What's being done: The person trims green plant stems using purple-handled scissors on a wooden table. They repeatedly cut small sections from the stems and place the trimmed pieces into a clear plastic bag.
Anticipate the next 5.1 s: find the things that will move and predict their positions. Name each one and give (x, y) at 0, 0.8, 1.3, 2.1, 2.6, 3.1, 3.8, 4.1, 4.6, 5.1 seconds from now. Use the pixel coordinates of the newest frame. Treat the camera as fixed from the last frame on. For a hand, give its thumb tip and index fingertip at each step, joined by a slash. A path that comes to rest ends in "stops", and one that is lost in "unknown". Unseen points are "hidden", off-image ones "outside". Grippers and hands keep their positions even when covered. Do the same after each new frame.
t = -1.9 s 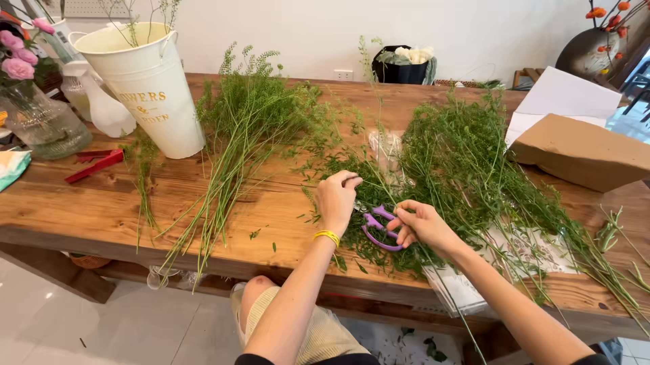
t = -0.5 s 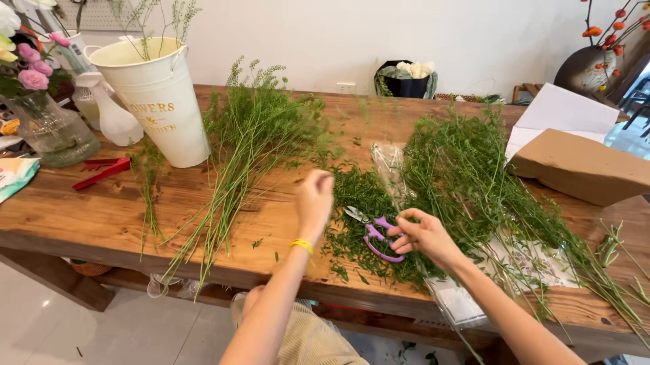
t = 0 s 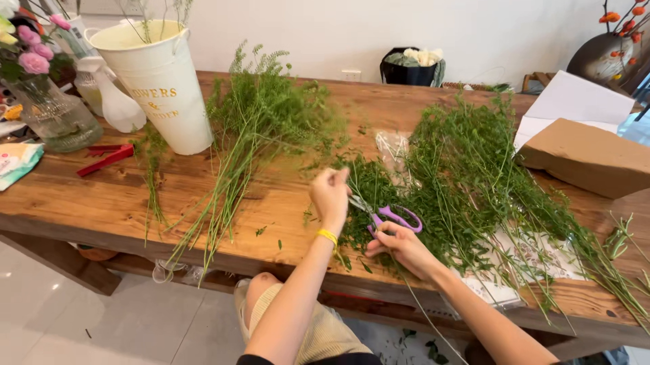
long branching green stem: (368, 215) (373, 213) (372, 208) (392, 196) (393, 196) (395, 196) (392, 190) (388, 192) (385, 193) (393, 196)
left hand: (344, 168)/(348, 176) (292, 153)/(301, 160) (351, 177)/(351, 177) (392, 212)/(395, 220) (392, 215)/(396, 223) (400, 217)/(402, 225) (374, 182)/(380, 193) (354, 160)/(363, 173) (368, 174)/(374, 175) (360, 172)/(357, 166)
right hand: (379, 233)/(376, 234) (379, 234)/(377, 234) (378, 233)/(374, 233) (396, 192)/(396, 199) (400, 179)/(399, 182) (432, 138)/(443, 136) (374, 183)/(374, 182) (372, 192)/(371, 193) (372, 194)/(371, 200) (384, 197)/(382, 201)

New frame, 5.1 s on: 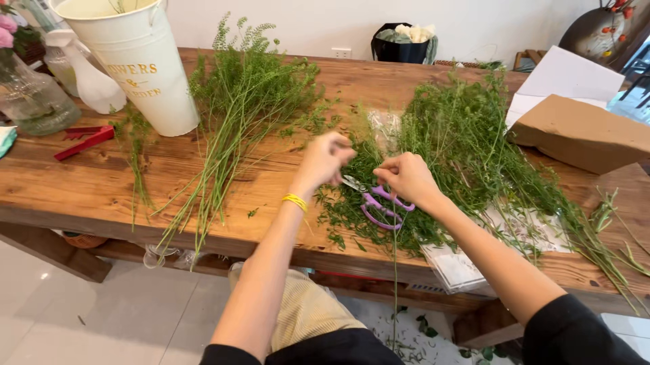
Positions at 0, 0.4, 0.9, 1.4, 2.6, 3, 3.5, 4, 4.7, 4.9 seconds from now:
long branching green stem: (386, 174) (384, 172) (381, 173) (377, 173) (367, 154) (361, 151) (354, 151) (363, 153) (343, 150) (337, 150)
left hand: (353, 150)/(349, 144) (343, 148)/(347, 154) (375, 153)/(363, 166) (325, 132)/(335, 145) (370, 113)/(364, 113) (366, 119)/(362, 119) (352, 112)/(352, 119) (369, 117)/(370, 126) (335, 108)/(334, 116) (325, 110)/(325, 117)
right hand: (377, 175)/(375, 179) (377, 178)/(374, 181) (371, 179)/(369, 184) (363, 174)/(362, 182) (369, 134)/(370, 125) (358, 129)/(358, 129) (387, 165)/(392, 131) (384, 157)/(376, 153) (401, 117)/(381, 114) (399, 111)/(384, 107)

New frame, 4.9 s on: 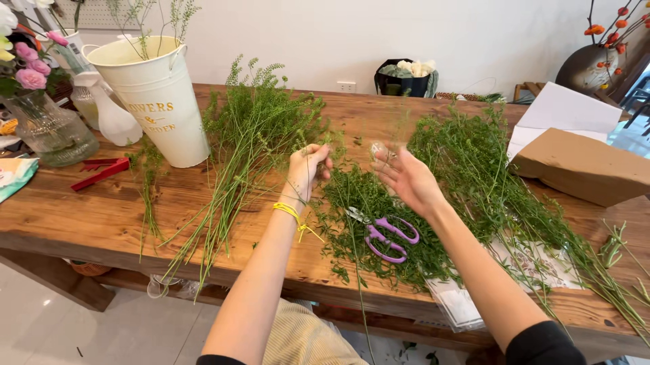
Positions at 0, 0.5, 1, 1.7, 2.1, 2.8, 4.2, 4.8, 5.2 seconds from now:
long branching green stem: (342, 182) (335, 182) (347, 180) (363, 170) (358, 187) (386, 188) (359, 205) stops
left hand: (330, 145)/(331, 151) (327, 144)/(324, 149) (345, 147)/(341, 154) (382, 167)/(372, 160) (370, 173)/(369, 178) (238, 74)/(241, 66) (326, 170)/(319, 169) (326, 150)/(321, 147) (313, 129)/(311, 127)
right hand: (402, 146)/(387, 142) (446, 152)/(442, 147) (389, 137)/(376, 145) (369, 143)/(364, 143) (409, 118)/(403, 111) (385, 188)/(370, 189) (361, 218)/(352, 223) (357, 224)/(349, 230) (365, 219)/(356, 226)

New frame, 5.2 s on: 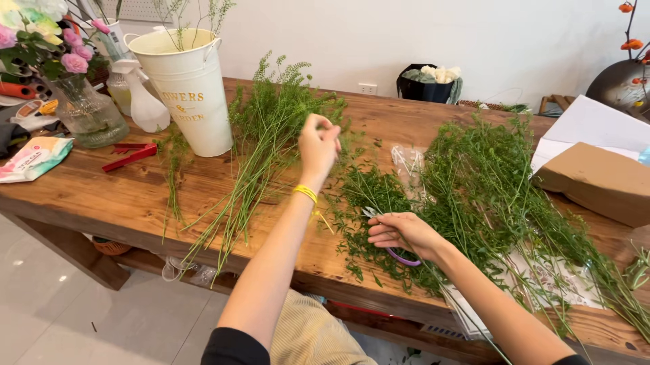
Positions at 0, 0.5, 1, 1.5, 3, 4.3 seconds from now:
left hand: (336, 125)/(334, 124) (354, 166)/(353, 164) (339, 171)/(341, 179) (350, 183)/(340, 181) (292, 138)/(304, 145) (324, 146)/(328, 145)
right hand: (380, 218)/(370, 224) (388, 214)/(377, 218) (378, 218)/(368, 224) (377, 221)/(369, 227) (404, 206)/(390, 206) (391, 213)/(378, 214)

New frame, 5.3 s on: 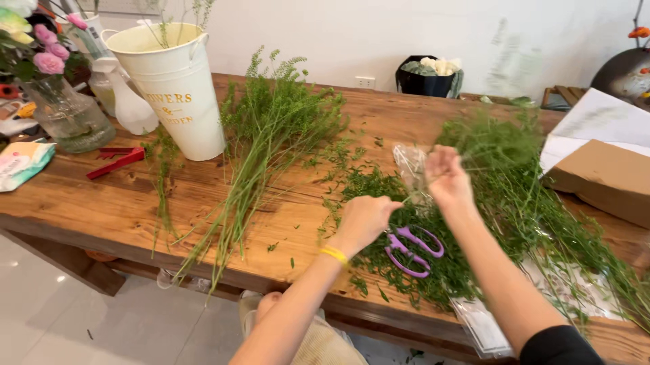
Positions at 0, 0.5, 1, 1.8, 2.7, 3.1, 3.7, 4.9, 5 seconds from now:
long branching green stem: (416, 193) (348, 144) (240, 172) hidden hidden hidden hidden hidden hidden
thin leafy green stem: hidden hidden hidden hidden hidden hidden hidden (479, 211) (452, 207)
left hand: (402, 208)/(388, 222) (333, 169)/(340, 169) (221, 211)/(225, 212) (335, 224)/(315, 211) (332, 226)/(320, 220) (330, 226)/(321, 219) (361, 206)/(363, 207) (421, 180)/(435, 184) (416, 184)/(433, 190)
right hand: (460, 155)/(454, 148) (447, 132)/(430, 138) (370, 213)/(362, 207) (353, 236)/(348, 232) (355, 242)/(353, 240) (364, 228)/(359, 220) (480, 211)/(478, 209) (487, 219)/(492, 211) (474, 201)/(480, 189)

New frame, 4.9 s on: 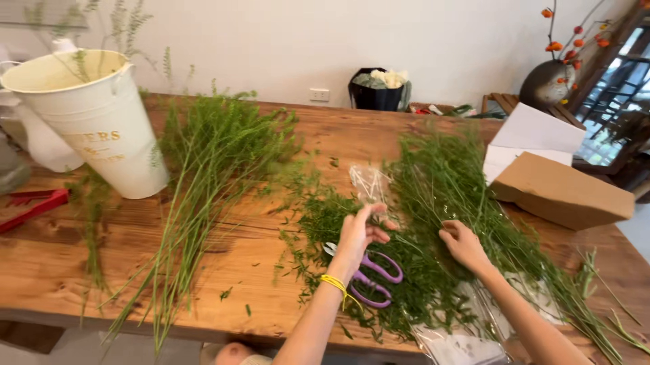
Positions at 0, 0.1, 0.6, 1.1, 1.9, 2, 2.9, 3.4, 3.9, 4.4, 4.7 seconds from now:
thin leafy green stem: (432, 225) (404, 231) (354, 239) (329, 229) (294, 240) (286, 239) (308, 251) (309, 257) (318, 256) (283, 253) (317, 245)
left hand: (372, 208)/(387, 209) (368, 210)/(385, 215) (319, 209)/(319, 211) (324, 215)/(327, 228) (237, 226)/(245, 228) (226, 227)/(239, 227) (309, 247)/(310, 256) (308, 250)/(310, 252) (316, 252)/(317, 255) (278, 239)/(284, 244) (317, 233)/(319, 239)
right hand: (439, 233)/(443, 224) (425, 221)/(430, 207) (364, 241)/(359, 242) (326, 227)/(325, 247) (419, 265)/(427, 284) (448, 262)/(447, 279) (325, 282)/(317, 264) (306, 265)/(303, 262) (323, 251)/(317, 251) (347, 275)/(348, 279) (331, 249)/(329, 246)

